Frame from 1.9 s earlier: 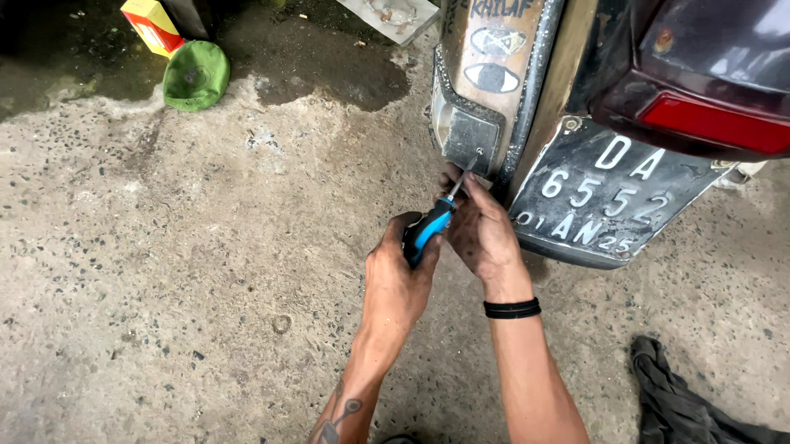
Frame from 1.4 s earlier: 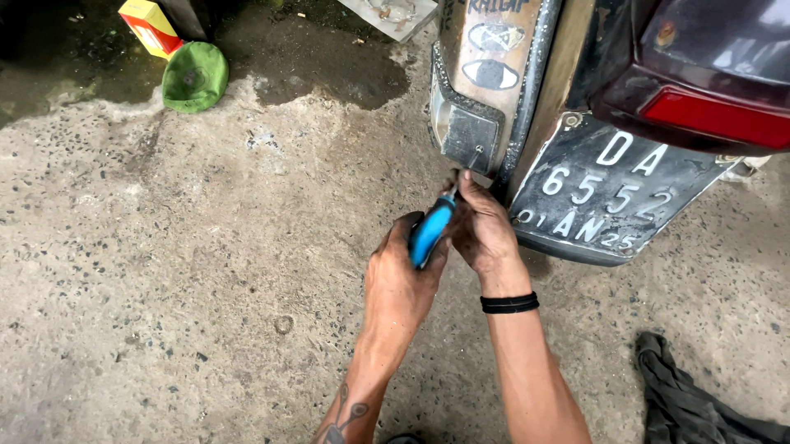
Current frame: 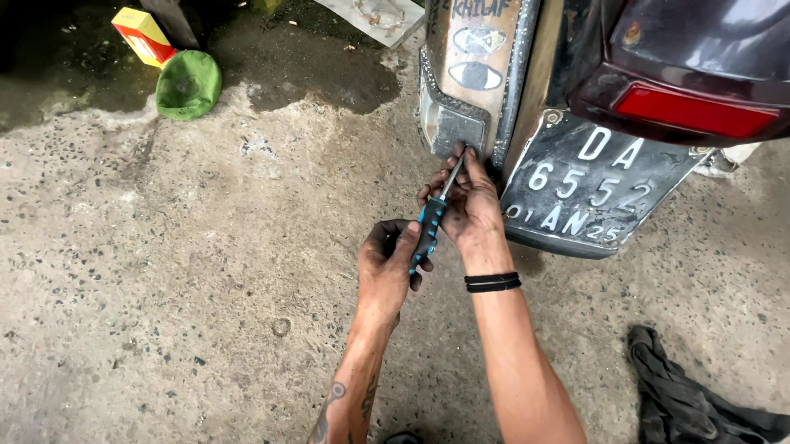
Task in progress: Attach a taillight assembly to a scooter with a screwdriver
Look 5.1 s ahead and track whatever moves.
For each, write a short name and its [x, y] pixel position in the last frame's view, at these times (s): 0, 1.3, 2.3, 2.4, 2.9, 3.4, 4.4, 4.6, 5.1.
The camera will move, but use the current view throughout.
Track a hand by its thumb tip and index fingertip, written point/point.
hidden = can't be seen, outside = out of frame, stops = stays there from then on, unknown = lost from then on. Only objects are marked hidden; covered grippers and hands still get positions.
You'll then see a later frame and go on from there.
blue and black screwdriver: [434, 216] [429, 212] [433, 216] [431, 220] [428, 209] [432, 215] [412, 233] [428, 219] [429, 215]
left hand: [421, 226]/[414, 228] [431, 228]/[423, 229] [420, 217]/[432, 237] [408, 213]/[434, 236] [421, 219]/[418, 230] [409, 214]/[431, 233] [394, 237]/[417, 249] [423, 233]/[426, 237] [431, 234]/[415, 219]
right hand: [468, 148]/[455, 145] [455, 163]/[445, 174] [468, 149]/[455, 143] [468, 149]/[456, 146] [466, 147]/[455, 150] [466, 149]/[456, 143] [462, 148]/[446, 153] [460, 160]/[438, 157] [462, 162]/[446, 151]

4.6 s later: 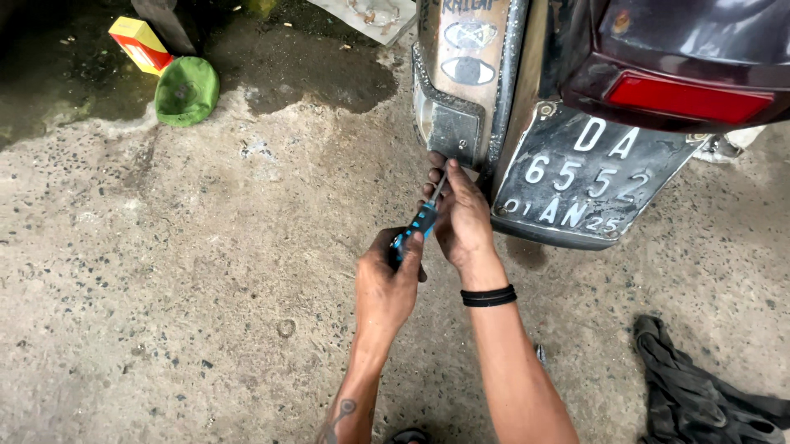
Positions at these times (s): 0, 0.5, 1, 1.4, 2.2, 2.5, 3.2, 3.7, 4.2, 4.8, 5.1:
blue and black screwdriver: [421, 221] [424, 216] [427, 212] [415, 217] [410, 210] [413, 206] [415, 220] [423, 226] [424, 220] [411, 238] [400, 267]
left hand: [416, 235]/[420, 239] [425, 235]/[409, 221] [424, 228]/[414, 220] [421, 245]/[397, 226] [408, 245]/[384, 218] [396, 220]/[392, 259] [413, 243]/[382, 225] [430, 253]/[408, 240] [423, 239]/[416, 237] [410, 250]/[416, 262] [398, 277]/[403, 290]
right hand: [452, 160]/[430, 158] [454, 162]/[438, 151] [454, 161]/[439, 151] [451, 155]/[439, 157] [452, 151]/[441, 176] [464, 147]/[444, 153] [460, 144]/[451, 146] [457, 147]/[450, 144] [457, 149]/[453, 152] [463, 148]/[450, 145] [458, 143]/[451, 167]

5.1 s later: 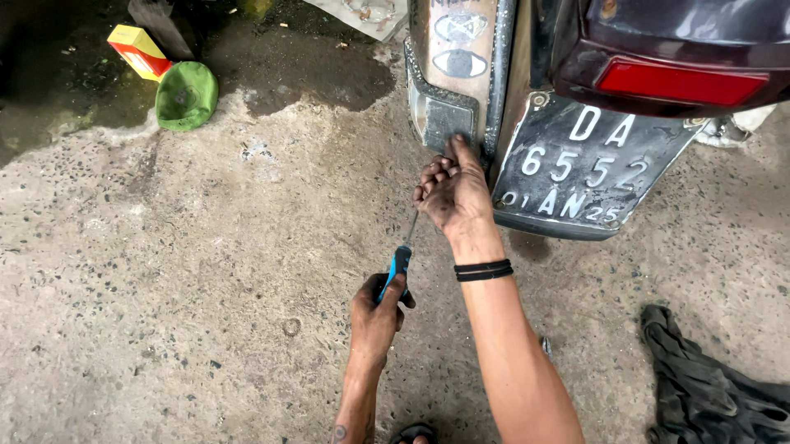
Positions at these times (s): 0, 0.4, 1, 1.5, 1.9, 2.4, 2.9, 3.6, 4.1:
blue and black screwdriver: [400, 264] [401, 269] [430, 324] [455, 360] [453, 359] [448, 366] stops
left hand: [399, 274]/[405, 286] [400, 282]/[405, 298] [433, 330]/[430, 339] [447, 372]/[441, 358] [448, 367]/[436, 345] [439, 186]/[430, 175] [460, 160]/[449, 154] [449, 144]/[464, 163] [452, 146]/[466, 162]
right hand: [456, 137]/[450, 162] [455, 137]/[451, 142] [452, 135]/[450, 148] [456, 138]/[443, 135] [461, 140]/[446, 131] [476, 181]/[472, 190] [555, 176]/[546, 175] [555, 178]/[546, 176] [478, 195]/[472, 199]

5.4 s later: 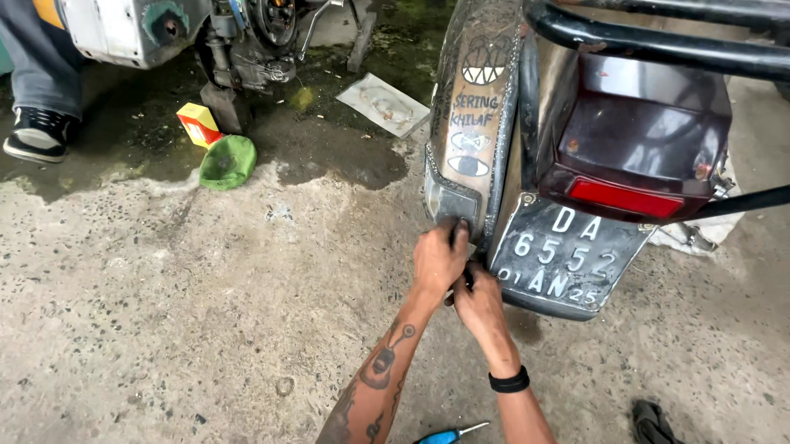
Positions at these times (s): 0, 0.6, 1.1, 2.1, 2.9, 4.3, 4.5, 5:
right hand: [459, 274]/[449, 277] [461, 266]/[453, 270] [463, 266]/[455, 270] [466, 261]/[455, 265] [481, 234]/[479, 242] [480, 224]/[477, 200] stops

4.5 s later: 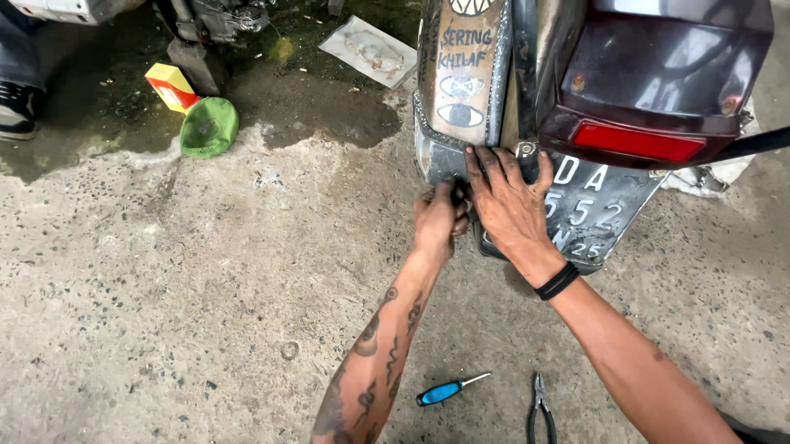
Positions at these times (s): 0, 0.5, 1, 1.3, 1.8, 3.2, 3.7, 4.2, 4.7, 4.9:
small grey square light lens: [448, 165] [448, 165] [448, 165] [448, 165] [448, 165] [448, 165] [448, 165] [450, 171] [434, 220] [459, 260]
left hand: [457, 181]/[459, 192] [455, 178]/[461, 190] [450, 178]/[460, 192] [462, 191]/[451, 194] [463, 190]/[454, 194] [443, 205]/[456, 214] [469, 210]/[462, 207] [446, 169]/[433, 167] [424, 220]/[423, 226] [439, 264]/[445, 270]
right hand: [476, 176]/[471, 153] [474, 180]/[470, 154] [473, 180]/[469, 152] [471, 183]/[466, 152] [473, 184]/[465, 152] [470, 189]/[467, 160] [478, 210]/[474, 206] [483, 204]/[479, 204] [485, 218]/[482, 213] [515, 278]/[510, 276]

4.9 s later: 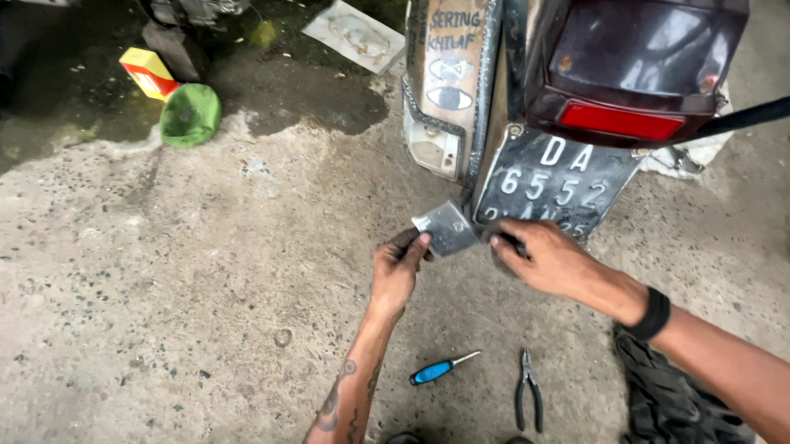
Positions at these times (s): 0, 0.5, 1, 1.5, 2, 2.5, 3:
small grey square light lens: [446, 231] [493, 349] [484, 350] [506, 346] [552, 326] [550, 324] [541, 321]
left hand: [426, 236]/[432, 242] [481, 356]/[480, 355] [472, 345]/[473, 366] [469, 366]/[465, 362] [463, 369]/[463, 370] [460, 371]/[461, 371] [469, 383]/[464, 378]
right hand: [499, 245]/[494, 243] [503, 369]/[510, 385] [500, 369]/[499, 367] [518, 354]/[517, 359] [581, 344]/[577, 329] [545, 337]/[541, 334] [540, 305]/[550, 306]

